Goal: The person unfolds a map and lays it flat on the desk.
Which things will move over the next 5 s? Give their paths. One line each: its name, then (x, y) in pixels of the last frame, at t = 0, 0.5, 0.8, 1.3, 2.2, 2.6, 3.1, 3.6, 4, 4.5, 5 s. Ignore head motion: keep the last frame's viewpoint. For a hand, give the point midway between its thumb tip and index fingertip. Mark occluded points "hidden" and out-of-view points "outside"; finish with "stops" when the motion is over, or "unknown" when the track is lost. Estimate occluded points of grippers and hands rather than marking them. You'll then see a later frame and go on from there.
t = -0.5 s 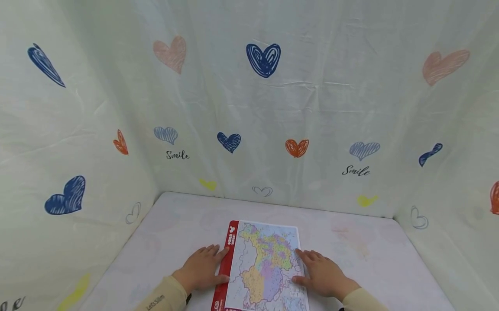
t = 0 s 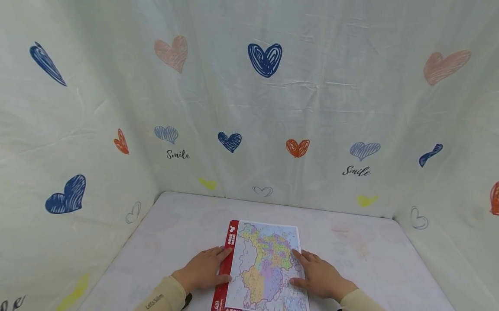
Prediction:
folding map with red border: (261, 267) (262, 266) (262, 266) (262, 264) (263, 265) (265, 263) (266, 262) (266, 261) (267, 259) stops
left hand: (228, 268) (227, 265) (226, 260) (226, 262) (226, 263) (224, 261) (218, 260) (213, 260) (209, 259) (203, 258) (195, 257)
right hand: (290, 270) (291, 269) (294, 267) (294, 264) (294, 262) (298, 260) (306, 257) (311, 256) (317, 256) (324, 255) (331, 255)

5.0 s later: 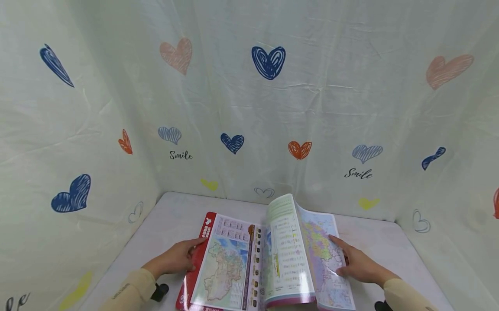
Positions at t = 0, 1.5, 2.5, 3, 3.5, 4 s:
left hand: (197, 257) (181, 259) (172, 257) (168, 257) stops
right hand: (333, 257) (353, 260) (368, 266) (372, 268) (376, 271) (375, 271)

